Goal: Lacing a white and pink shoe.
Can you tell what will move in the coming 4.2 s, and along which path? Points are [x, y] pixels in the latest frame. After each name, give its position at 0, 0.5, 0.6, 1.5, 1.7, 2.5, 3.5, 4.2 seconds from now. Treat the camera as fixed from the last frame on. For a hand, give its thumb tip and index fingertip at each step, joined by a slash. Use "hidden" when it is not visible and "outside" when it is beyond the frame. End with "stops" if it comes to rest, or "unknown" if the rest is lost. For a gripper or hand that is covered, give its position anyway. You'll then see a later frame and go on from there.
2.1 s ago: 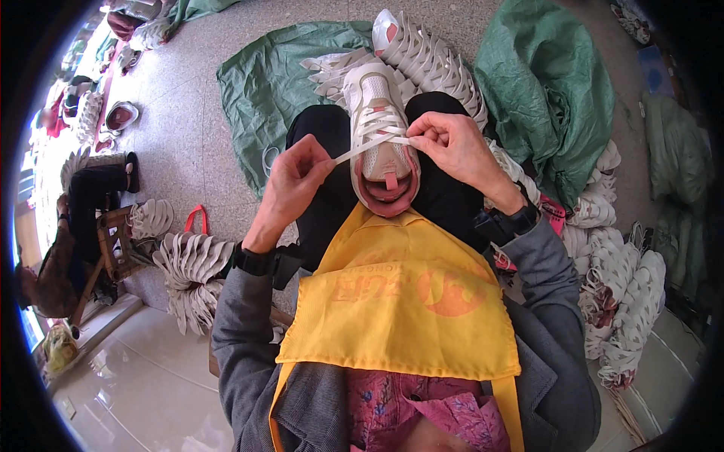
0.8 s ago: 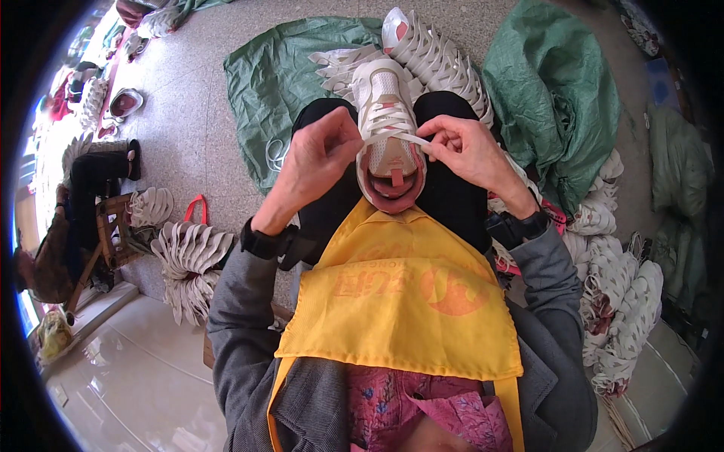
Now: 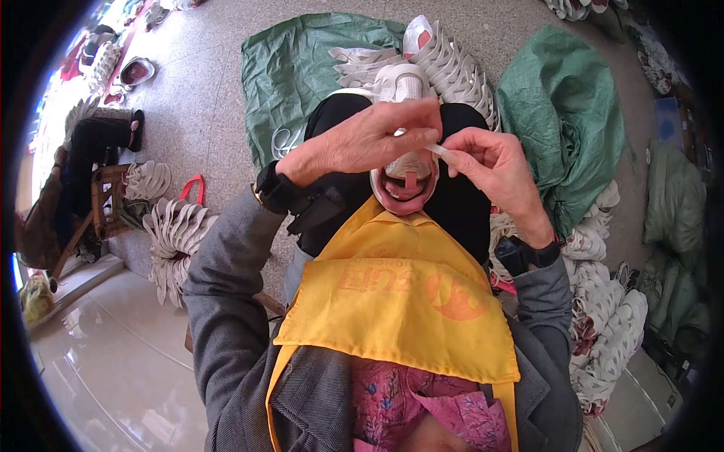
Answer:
white shoelace: [430, 147] [405, 135] [403, 139] [403, 120] [404, 122] [404, 120] [406, 117] [402, 128]
left hand: [432, 134]/[429, 133] [332, 96]/[322, 104] [323, 101]/[312, 110] [391, 154]/[390, 147] [388, 145]/[383, 139] [395, 140]/[390, 136] [397, 132]/[397, 129] [366, 120]/[361, 119]
right hand: [446, 153]/[441, 153] [495, 180]/[489, 177] [495, 183]/[489, 182] [417, 161]/[417, 155] [422, 152]/[421, 143] [423, 138]/[426, 128] [424, 133]/[426, 128] [472, 137]/[471, 138]

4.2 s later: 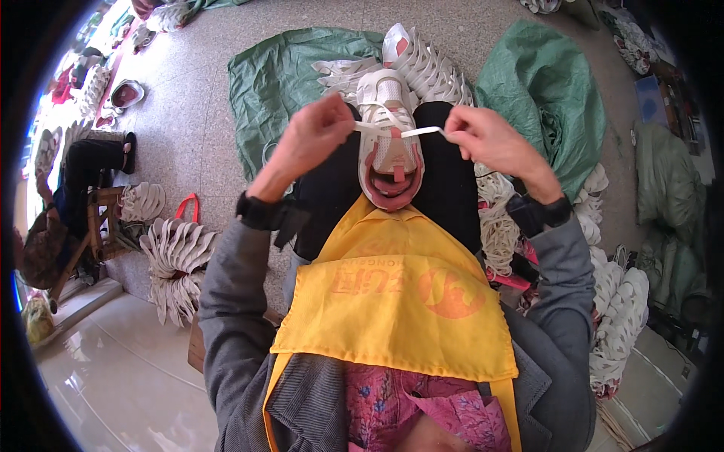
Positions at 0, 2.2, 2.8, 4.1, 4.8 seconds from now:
left hand: [353, 123]/[348, 123] [378, 134]/[366, 138] [358, 119]/[348, 127] [396, 177]/[384, 164] [400, 188]/[395, 171]
right hand: [453, 132]/[453, 133] [421, 156]/[422, 153] [410, 125]/[423, 138] [412, 142]/[418, 141] [411, 137]/[414, 136]

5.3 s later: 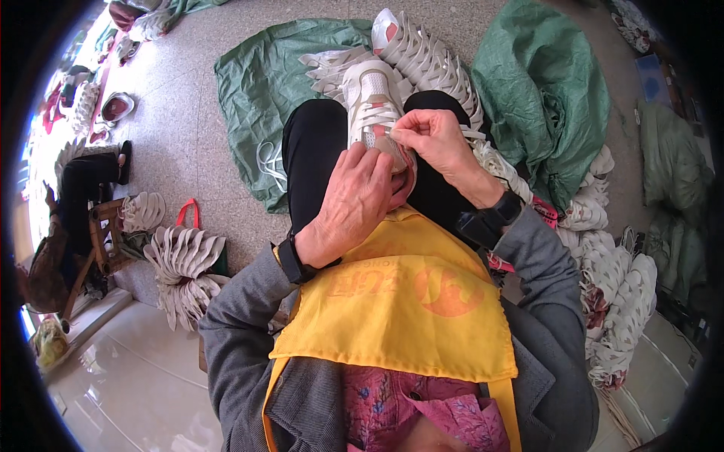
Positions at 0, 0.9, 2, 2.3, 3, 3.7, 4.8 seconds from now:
left hand: [398, 192]/[386, 170] [380, 172]/[378, 166] [369, 134]/[367, 128] [369, 133]/[366, 127] [336, 134]/[331, 133] [219, 191]/[210, 184] [253, 170]/[247, 171]
right hand: [391, 130]/[392, 132] [393, 133]/[392, 133] [388, 130]/[389, 132] [391, 131]/[391, 133] [416, 126]/[415, 114] [421, 131]/[416, 119] [517, 124]/[513, 116]

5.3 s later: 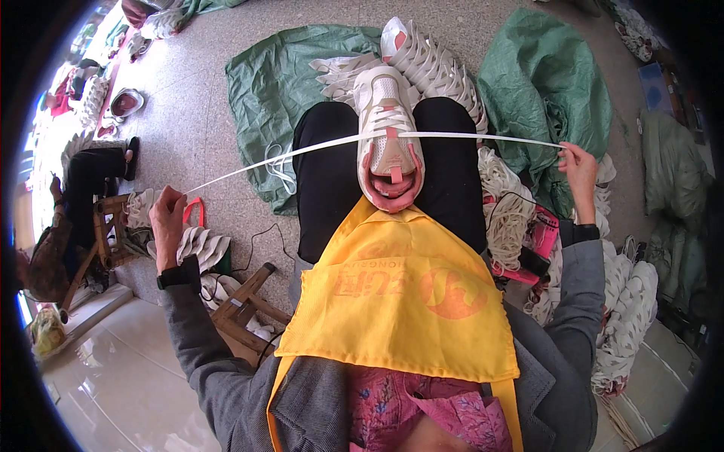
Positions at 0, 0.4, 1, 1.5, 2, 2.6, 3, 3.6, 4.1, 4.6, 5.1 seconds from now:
left hand: [181, 198]/[178, 199] [175, 189]/[171, 189] [263, 174]/[259, 174] [352, 156]/[345, 158] [351, 147]/[344, 151] [357, 138]/[349, 143] [358, 138]/[354, 136] [365, 140]/[356, 139] [366, 140]/[357, 135] [369, 150]/[364, 136] [366, 150]/[365, 137]
right hand: [566, 147]/[562, 141] [564, 149]/[562, 151] [494, 130]/[486, 133] [425, 134]/[419, 129] [418, 138]/[419, 134] [422, 140]/[425, 139] [422, 140]/[422, 136] [419, 137]/[425, 132] [420, 149]/[422, 134] [425, 148]/[422, 135] [420, 143]/[420, 137]

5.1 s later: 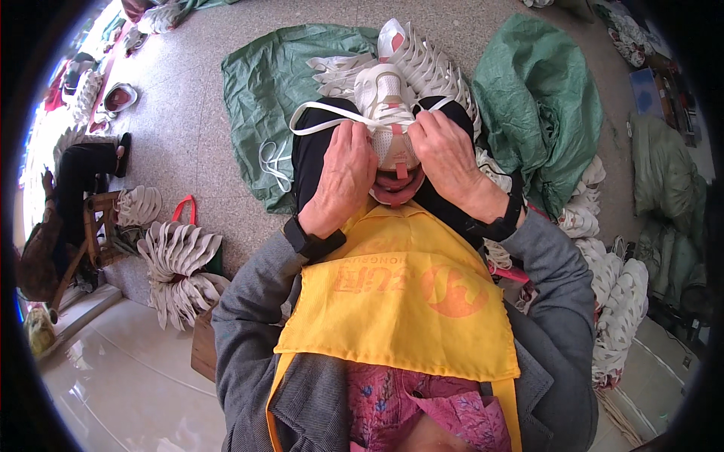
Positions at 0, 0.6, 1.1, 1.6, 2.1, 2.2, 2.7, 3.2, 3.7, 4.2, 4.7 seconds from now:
white shoelace: [390, 120] [376, 121] [391, 128] [394, 122] [401, 123] [405, 125] [394, 137] stops
left hand: [367, 145]/[367, 133] [365, 142]/[364, 134] [365, 141]/[360, 135] [370, 140]/[363, 137] [400, 130]/[403, 123] [403, 135]/[404, 135] [290, 142]/[289, 162] [326, 137]/[319, 136] [362, 135]/[357, 131] [362, 131]/[358, 128] [354, 129]/[351, 120]
right hand: [420, 141]/[420, 135] [386, 141]/[387, 136] [426, 143]/[432, 147] [440, 107]/[438, 120] [416, 97]/[414, 110] [423, 101]/[421, 114] [514, 152]/[519, 165] [470, 144]/[472, 137] [426, 125]/[423, 122] [429, 116]/[421, 119] [422, 116]/[427, 118]

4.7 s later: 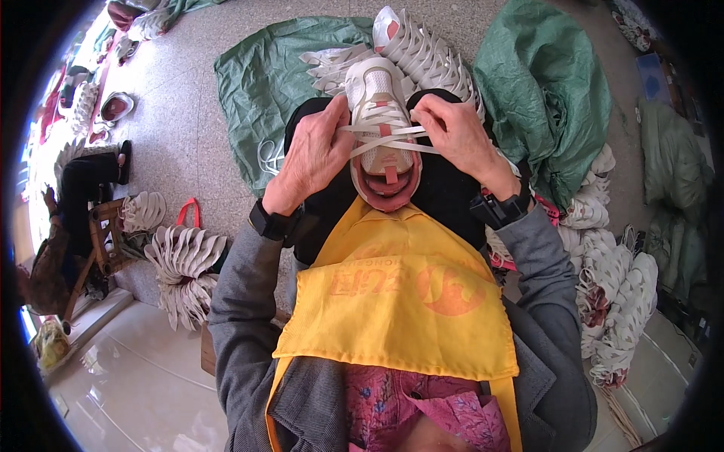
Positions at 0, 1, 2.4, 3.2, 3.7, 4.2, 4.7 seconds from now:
left hand: [344, 131]/[339, 122] [336, 151]/[328, 149] [223, 141]/[217, 142] [340, 140]/[335, 142] [350, 144]/[344, 146] [357, 148]/[354, 149] [352, 151]/[340, 154]
right hand: [416, 112]/[422, 114] [447, 143]/[446, 132] [508, 132]/[509, 133] [441, 141]/[438, 136] [446, 141]/[444, 135] [438, 139]/[438, 133] [429, 142]/[431, 140]

